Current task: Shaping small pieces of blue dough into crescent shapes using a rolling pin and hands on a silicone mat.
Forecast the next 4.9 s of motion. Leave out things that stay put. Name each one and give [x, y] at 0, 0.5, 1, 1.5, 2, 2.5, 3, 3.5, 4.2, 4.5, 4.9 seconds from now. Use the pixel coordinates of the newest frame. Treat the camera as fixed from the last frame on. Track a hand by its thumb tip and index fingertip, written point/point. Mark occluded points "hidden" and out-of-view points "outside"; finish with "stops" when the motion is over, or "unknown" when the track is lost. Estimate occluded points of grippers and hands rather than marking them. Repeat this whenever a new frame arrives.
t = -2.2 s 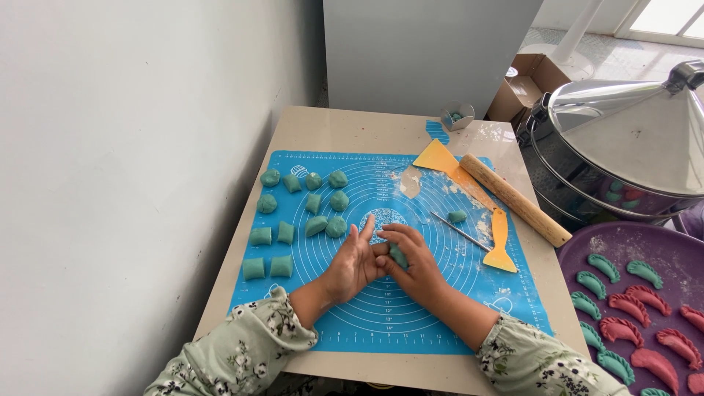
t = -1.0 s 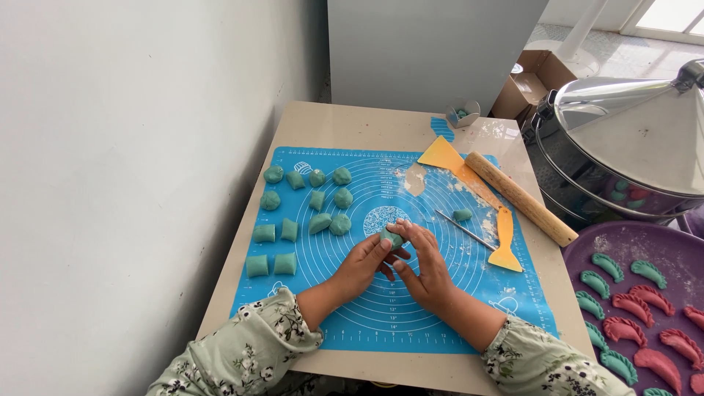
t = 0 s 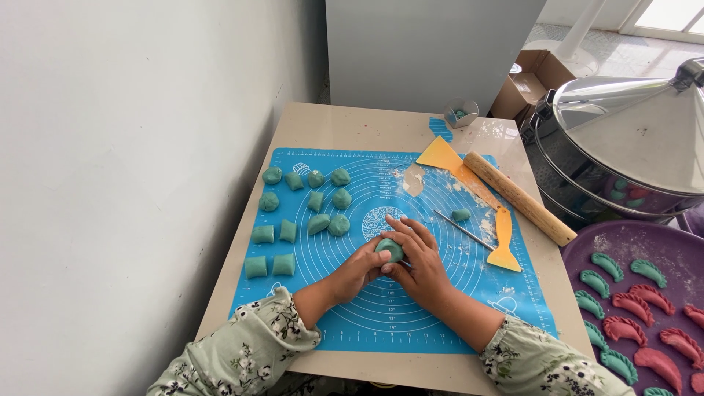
blue-green dough piece: [388, 250] [371, 262] [384, 253] [389, 254] [393, 255] [386, 248] [379, 242] [398, 254] [400, 255] [401, 255] [387, 237]
left hand: [387, 251]/[400, 239] [358, 219]/[385, 261] [357, 229]/[399, 245] [358, 233]/[399, 223] [378, 242]/[409, 239] [356, 211]/[361, 253] [349, 226]/[394, 221] [355, 242]/[379, 214] [378, 238]/[399, 244] [394, 248]/[410, 247] [394, 244]/[402, 243]
right hand: [379, 264]/[381, 232] [365, 282]/[369, 239] [377, 283]/[388, 235] [413, 228]/[403, 244] [401, 307]/[395, 268] [373, 296]/[363, 271] [369, 277]/[366, 245] [388, 258]/[386, 238] [412, 252]/[421, 280] [390, 280]/[394, 245] [387, 271]/[390, 235]

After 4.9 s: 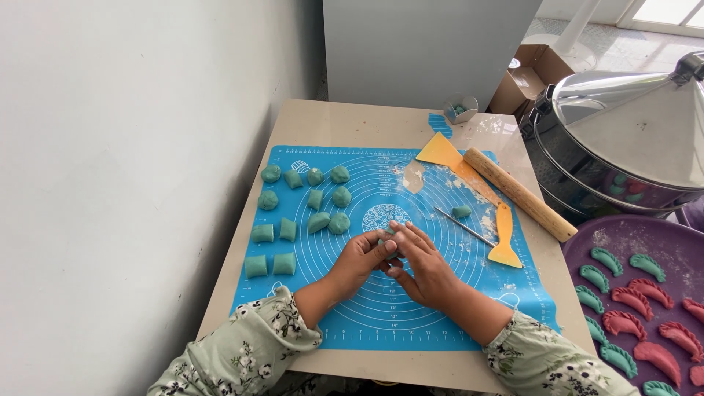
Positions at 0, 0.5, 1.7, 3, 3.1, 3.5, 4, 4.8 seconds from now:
blue-green dough piece: [388, 235] [396, 244] [395, 240] [401, 245] [402, 244] [388, 248] [393, 252] [403, 253]
left hand: [396, 242]/[404, 241] [397, 246]/[405, 245] [400, 248]/[403, 233] [407, 269]/[403, 226] [405, 267]/[402, 226] [391, 245]/[395, 236] [389, 244]/[401, 231] [409, 273]/[405, 235]
right hand: [389, 270]/[392, 234] [394, 255]/[387, 226] [402, 241]/[393, 213] [401, 250]/[391, 234] [402, 249]/[392, 234] [390, 256]/[385, 240] [395, 263]/[386, 232] [410, 252]/[390, 243]

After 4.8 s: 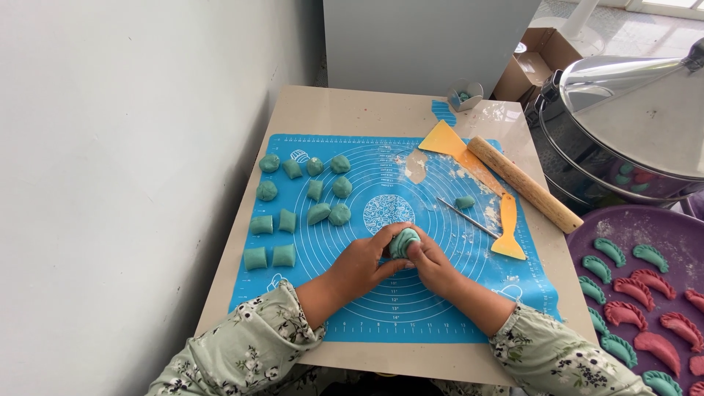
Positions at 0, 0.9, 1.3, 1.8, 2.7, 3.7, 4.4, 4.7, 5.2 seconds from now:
blue-green dough piece: [404, 243] [406, 243] [392, 239] [402, 235] [391, 239] [419, 274] [482, 305] [379, 250] [328, 216]
left hand: [410, 264]/[406, 225] [417, 265]/[411, 226] [399, 244]/[388, 207] [392, 237]/[393, 212] [392, 235]/[406, 224] [398, 251]/[396, 220] [401, 282]/[391, 226] [392, 265]/[389, 222] [338, 207]/[345, 213]
right hand: [411, 242]/[391, 232] [415, 238]/[404, 227] [414, 257]/[389, 221] [390, 250]/[406, 212] [409, 242]/[387, 219] [471, 213]/[438, 223] [464, 296]/[454, 294] [419, 241]/[412, 208] [368, 277]/[369, 229]

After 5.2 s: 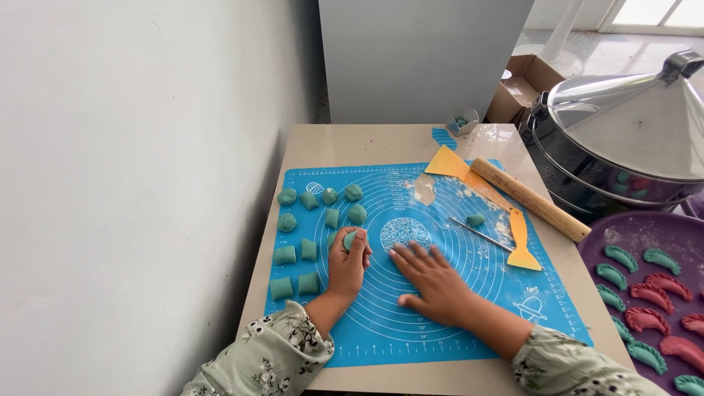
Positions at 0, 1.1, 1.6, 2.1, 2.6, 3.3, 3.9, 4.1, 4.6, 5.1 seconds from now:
blue-green dough piece: [352, 241] hidden hidden hidden hidden hidden [453, 286] [429, 283] [417, 262] [415, 258]
left hand: [361, 232]/[367, 238] [419, 312]/[409, 246] [419, 331]/[415, 249] [414, 324]/[410, 251] [414, 332]/[409, 251] [415, 332]/[410, 251] [422, 300]/[420, 251] [432, 290]/[441, 276] [426, 269]/[429, 255] [416, 263]/[416, 240]
right hand: [394, 298]/[390, 252] [434, 299]/[420, 270] [394, 270]/[392, 229] [400, 344]/[383, 294] [433, 294]/[426, 253] [420, 287]/[417, 236] [442, 293]/[436, 279] [415, 300]/[419, 283] [418, 276]/[414, 251] [425, 264]/[416, 241]

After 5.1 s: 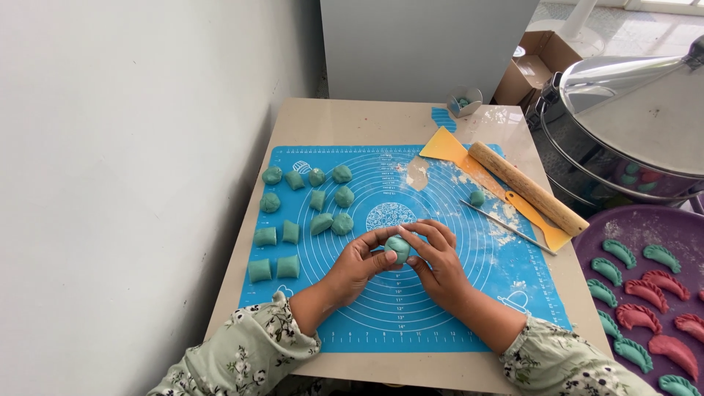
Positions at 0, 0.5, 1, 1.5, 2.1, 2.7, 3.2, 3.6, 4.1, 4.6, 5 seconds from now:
blue-green dough piece: [397, 249] [400, 246] [393, 253] [393, 253] [393, 256] [405, 272] [405, 275] [411, 279] stops
wooden rolling pin: [528, 188] [528, 188] [528, 188] [528, 188] [528, 188] [526, 188] [492, 167] [428, 216] [407, 273] [411, 273] [412, 292]
left hand: [397, 254]/[400, 229] [390, 243]/[400, 228] [400, 259]/[403, 245] [400, 254]/[402, 242] [400, 255]/[401, 246] [412, 276]/[408, 266] [407, 293]/[414, 269] [421, 286]/[407, 253] [394, 250]/[391, 219] [394, 252]/[382, 222] [394, 280]/[382, 244]
right hand: [408, 255]/[399, 230] [403, 255]/[403, 227] [404, 256]/[397, 239] [408, 255]/[400, 234] [438, 228]/[433, 219] [531, 200]/[541, 188] [503, 191]/[514, 177] [458, 234]/[455, 216] [432, 266]/[441, 267] [438, 250]/[426, 233] [437, 289]/[438, 251]

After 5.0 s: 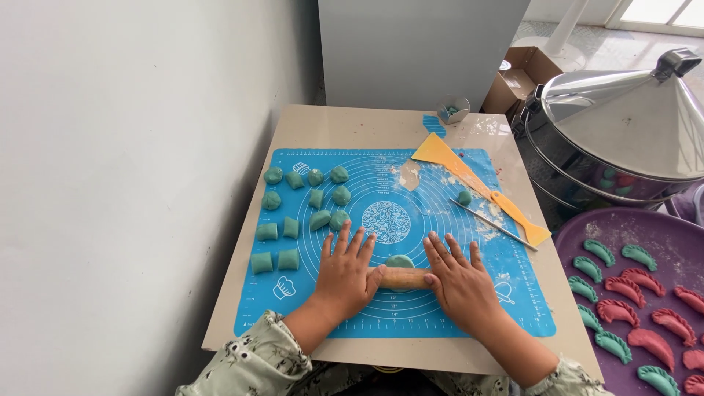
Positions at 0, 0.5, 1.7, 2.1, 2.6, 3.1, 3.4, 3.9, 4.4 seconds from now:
blue-green dough piece: [400, 267] [401, 278] [407, 268] [406, 267] [411, 268] [417, 286] [412, 232] [390, 221] [383, 216]
wooden rolling pin: [401, 278] [401, 267] [403, 280] [408, 262] [410, 274] [415, 292] [402, 236] [407, 215] [413, 214]
left hand: [385, 267]/[374, 235] [392, 247]/[370, 211] [387, 283]/[379, 266] [386, 241]/[389, 219] [407, 277]/[393, 241] [389, 319]/[377, 262] [422, 253]/[395, 206] [386, 218]/[408, 209] [405, 216]/[403, 206]
right hand: [425, 276]/[426, 241] [419, 244]/[416, 223] [426, 281]/[431, 274] [431, 235]/[430, 231] [429, 256]/[426, 241] [436, 314]/[445, 289] [424, 270]/[416, 262] [406, 255]/[412, 244] [416, 248]/[408, 237]

